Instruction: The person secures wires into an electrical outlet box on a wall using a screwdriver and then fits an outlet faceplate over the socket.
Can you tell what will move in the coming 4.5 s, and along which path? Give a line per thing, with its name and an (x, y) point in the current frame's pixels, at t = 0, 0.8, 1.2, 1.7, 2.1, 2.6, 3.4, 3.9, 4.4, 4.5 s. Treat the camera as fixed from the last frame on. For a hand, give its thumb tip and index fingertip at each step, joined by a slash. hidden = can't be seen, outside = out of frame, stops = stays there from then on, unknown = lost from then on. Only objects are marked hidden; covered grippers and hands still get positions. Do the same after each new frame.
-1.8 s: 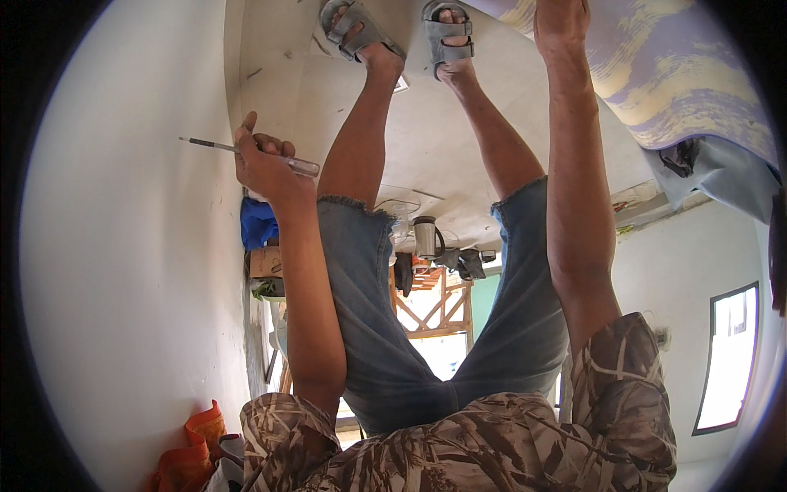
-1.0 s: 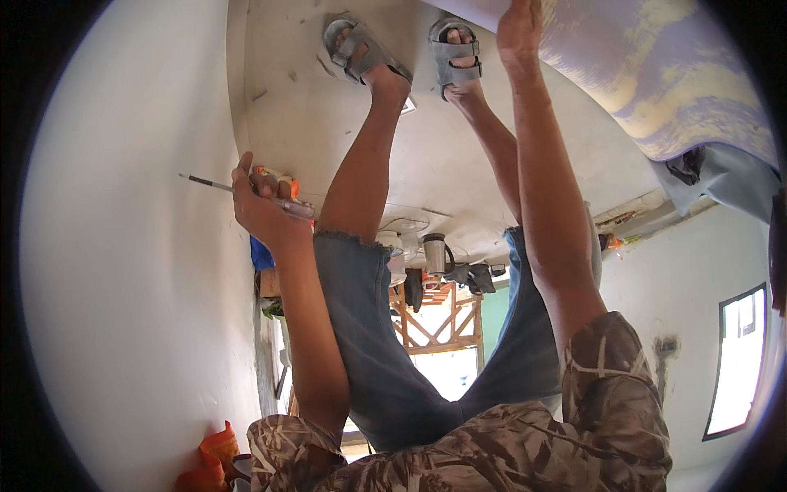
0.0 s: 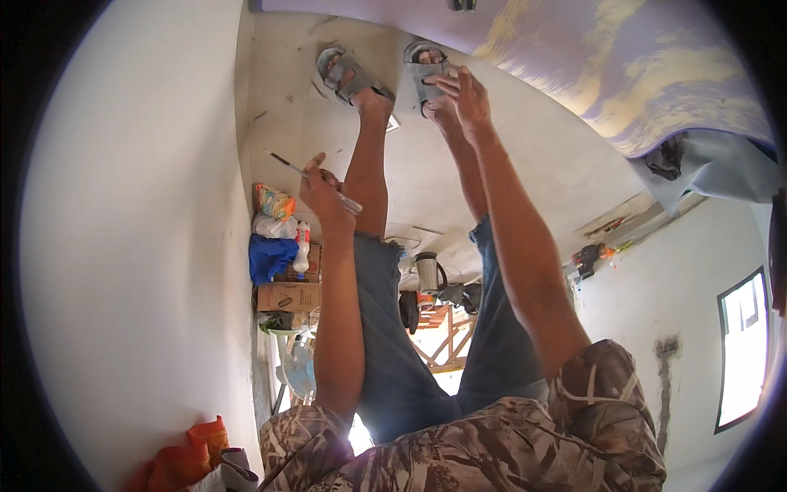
thin clear-handled tester screwdriver: (316, 182) (332, 223) (391, 241) (442, 227) (453, 228) (457, 226) (454, 227) (458, 222) (436, 223) (438, 225)
white square faceplate frame: (391, 123) (391, 123) (391, 123) (391, 123) (391, 123) (391, 123) (391, 123) (391, 123) (387, 117) (414, 138)
left hand: (312, 164)/(325, 155) (327, 207)/(337, 196) (388, 232)/(393, 230) (443, 218)/(448, 218) (458, 218)/(462, 216) (464, 213)/(467, 219) (448, 214)/(453, 217) (452, 213)/(459, 215) (430, 214)/(440, 217) (433, 215)/(442, 217)
right hand: (463, 69)/(445, 70) (460, 115)/(459, 112) (484, 158)/(483, 161) (503, 149)/(503, 138) (510, 166)/(507, 170) (513, 184)/(525, 185) (524, 158)/(519, 161) (497, 156)/(508, 157) (400, 117)/(403, 109) (416, 131)/(424, 125)

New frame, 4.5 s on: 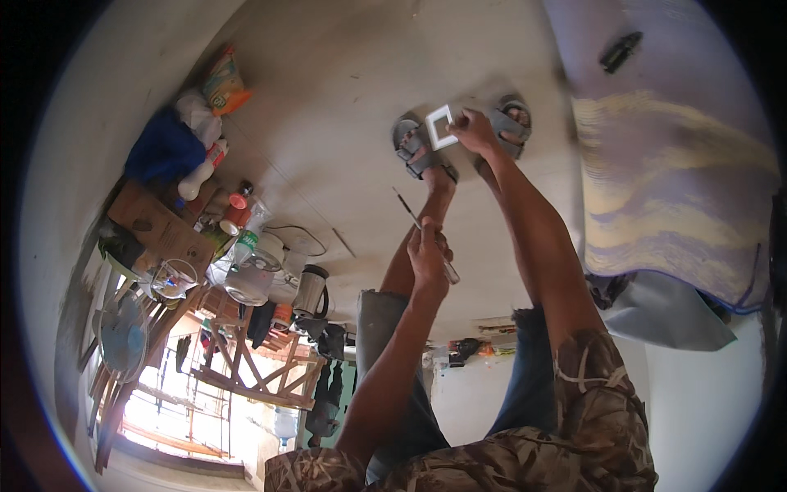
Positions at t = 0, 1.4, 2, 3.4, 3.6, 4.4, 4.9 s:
thin clear-handled tester screwdriver: (425, 234) (625, 283) (645, 296) (747, 287) (723, 204) (631, 102) (627, 91)
white square faceplate frame: (443, 127) (540, 12) stops
left hand: (427, 217)/(436, 227) (573, 195)/(574, 205) (546, 226)/(536, 201) (644, 156)/(661, 156) (641, 137)/(651, 135) (720, 184)/(710, 178) unknown
right hand: (448, 121)/(460, 123) (575, 222)/(547, 227) (566, 255)/(530, 238) (675, 223)/(675, 200) (662, 162)/(648, 170) (596, 97)/(596, 101) (512, 159)/(520, 150)

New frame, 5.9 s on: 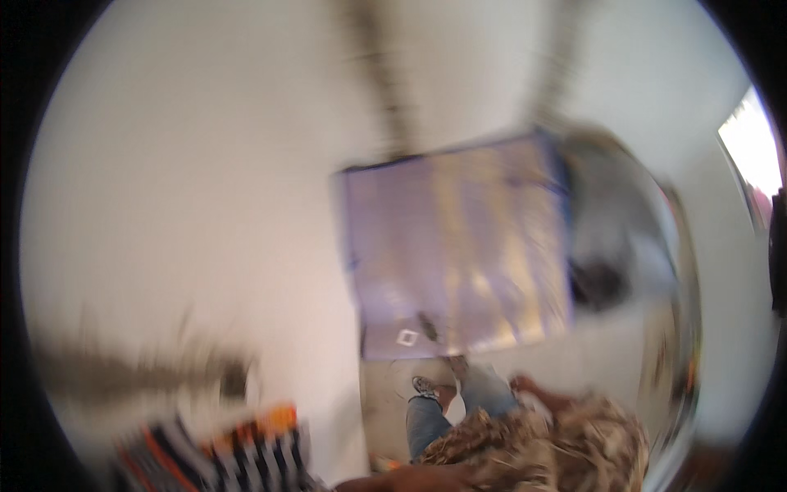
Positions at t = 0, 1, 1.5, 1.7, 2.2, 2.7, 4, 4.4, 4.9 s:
left hand: (448, 421)/(456, 405) (629, 438)/(619, 442) (644, 414)/(636, 411) (642, 383)/(633, 383) (571, 354)/(558, 349) (565, 359)/(544, 363) (599, 345)/(589, 345) (550, 397)/(545, 396) (469, 453)/(468, 452)
right hand: (508, 375)/(508, 372) (567, 443)/(564, 442) (577, 449)/(579, 447) (611, 401)/(606, 403) (614, 362)/(604, 373) (593, 291)/(592, 289) (590, 293)/(587, 288) (575, 300)/(574, 296) (452, 369)/(455, 369)

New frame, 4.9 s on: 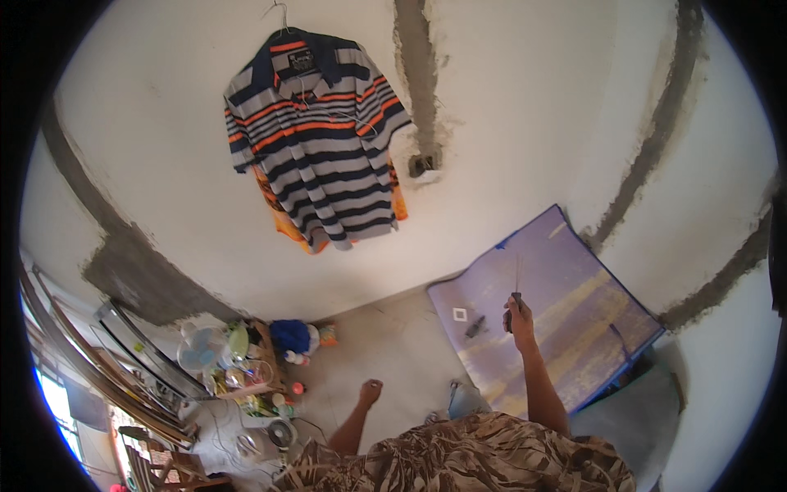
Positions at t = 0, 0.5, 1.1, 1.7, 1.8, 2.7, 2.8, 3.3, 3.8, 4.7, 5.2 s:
black-handled screwdriver: (515, 298) (480, 241) (491, 210) (487, 216) (483, 211) (468, 388) (479, 420) (447, 358) (467, 219) (447, 182) (454, 181)
left hand: (382, 381)/(379, 383) (388, 344)/(390, 349) (440, 184)/(421, 194) (423, 189)/(423, 195) (422, 188)/(424, 195) (414, 241)/(415, 253) (406, 288)/(406, 293) (406, 283)/(404, 287) (428, 180)/(411, 192) (419, 190)/(426, 193) (423, 189)/(425, 193)
right hand: (510, 300)/(507, 307) (466, 238)/(471, 245) (479, 209)/(481, 209) (477, 213)/(477, 217) (471, 208)/(472, 212) (465, 385)/(469, 388) (475, 414)/(480, 417) (445, 356)/(449, 359) (462, 220)/(461, 215) (458, 182)/(429, 173) (461, 179)/(437, 174)

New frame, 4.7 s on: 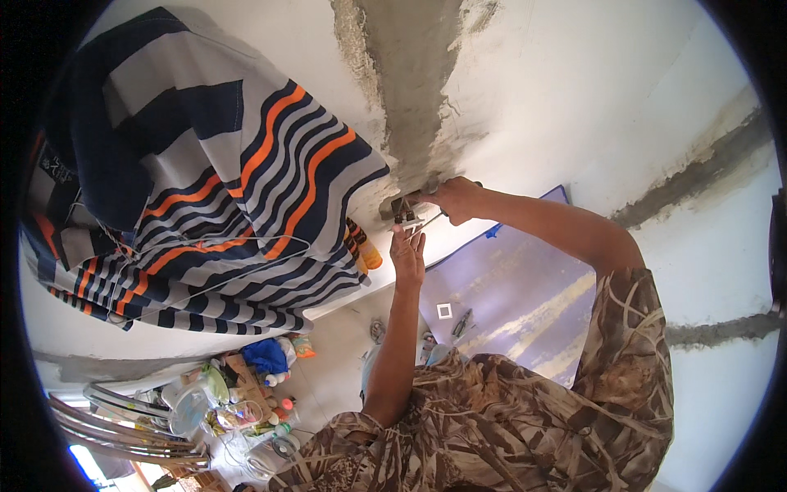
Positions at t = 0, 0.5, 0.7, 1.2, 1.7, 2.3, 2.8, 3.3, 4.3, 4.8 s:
black-handled screwdriver: (440, 214) (451, 211) (468, 216) (444, 210) (459, 214) (444, 218) (445, 213) (427, 228) (416, 225) (419, 227)
left hand: (394, 229)/(405, 220) (401, 226)/(404, 222) (407, 224)/(410, 220) (411, 226)/(411, 225) (398, 228)/(406, 222) (387, 223)/(406, 219) (390, 220)/(412, 217) (394, 228)/(407, 219) (400, 229)/(405, 224) (396, 235)/(395, 231)
right hand: (457, 214)/(410, 197) (461, 207)/(422, 199) (474, 208)/(434, 201) (459, 207)/(413, 199) (448, 214)/(448, 211) (422, 216)/(427, 211) (425, 211)/(427, 208) (402, 227)/(432, 198) (394, 223)/(429, 192) (393, 229)/(428, 200)

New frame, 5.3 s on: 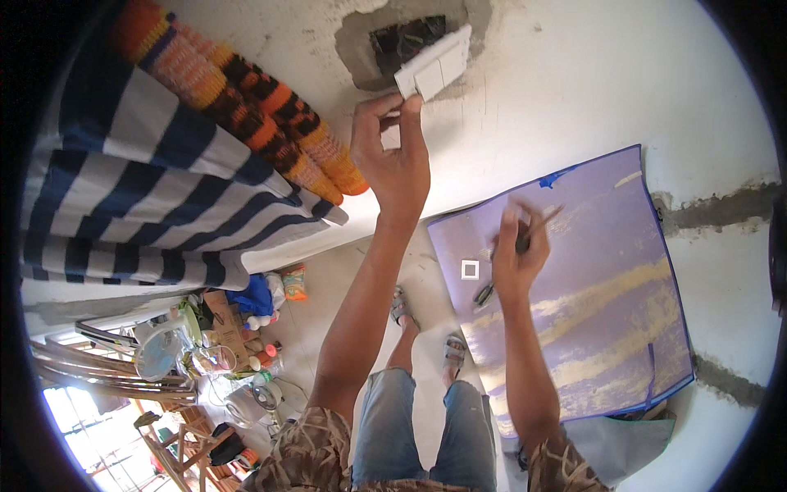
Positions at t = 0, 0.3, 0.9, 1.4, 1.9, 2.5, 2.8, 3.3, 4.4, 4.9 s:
black-handled screwdriver: (526, 235) (481, 342) (526, 310) (526, 310) (526, 310) hidden hidden hidden hidden hidden
white wired switch/outlet module: (434, 64) (441, 62) (397, 60) (420, 96) (432, 89) (409, 81) (419, 86) (422, 85) (442, 87) (439, 79)
left hand: (416, 101)/(404, 103) (436, 94)/(423, 97) (379, 90)/(367, 94) (394, 116)/(391, 118) (403, 130)/(401, 132) (401, 121)/(399, 116) (407, 119)/(402, 116) (413, 114)/(411, 115) (433, 127)/(458, 121) (426, 116)/(447, 111)
right hand: (503, 214)/(509, 204) (476, 346)/(483, 340) (526, 312)/(539, 297) (398, 111)/(495, 55) (380, 95)/(476, 42) (479, 5)/(527, 16) outside outside (399, 101)/(475, 57) (394, 90)/(475, 43)

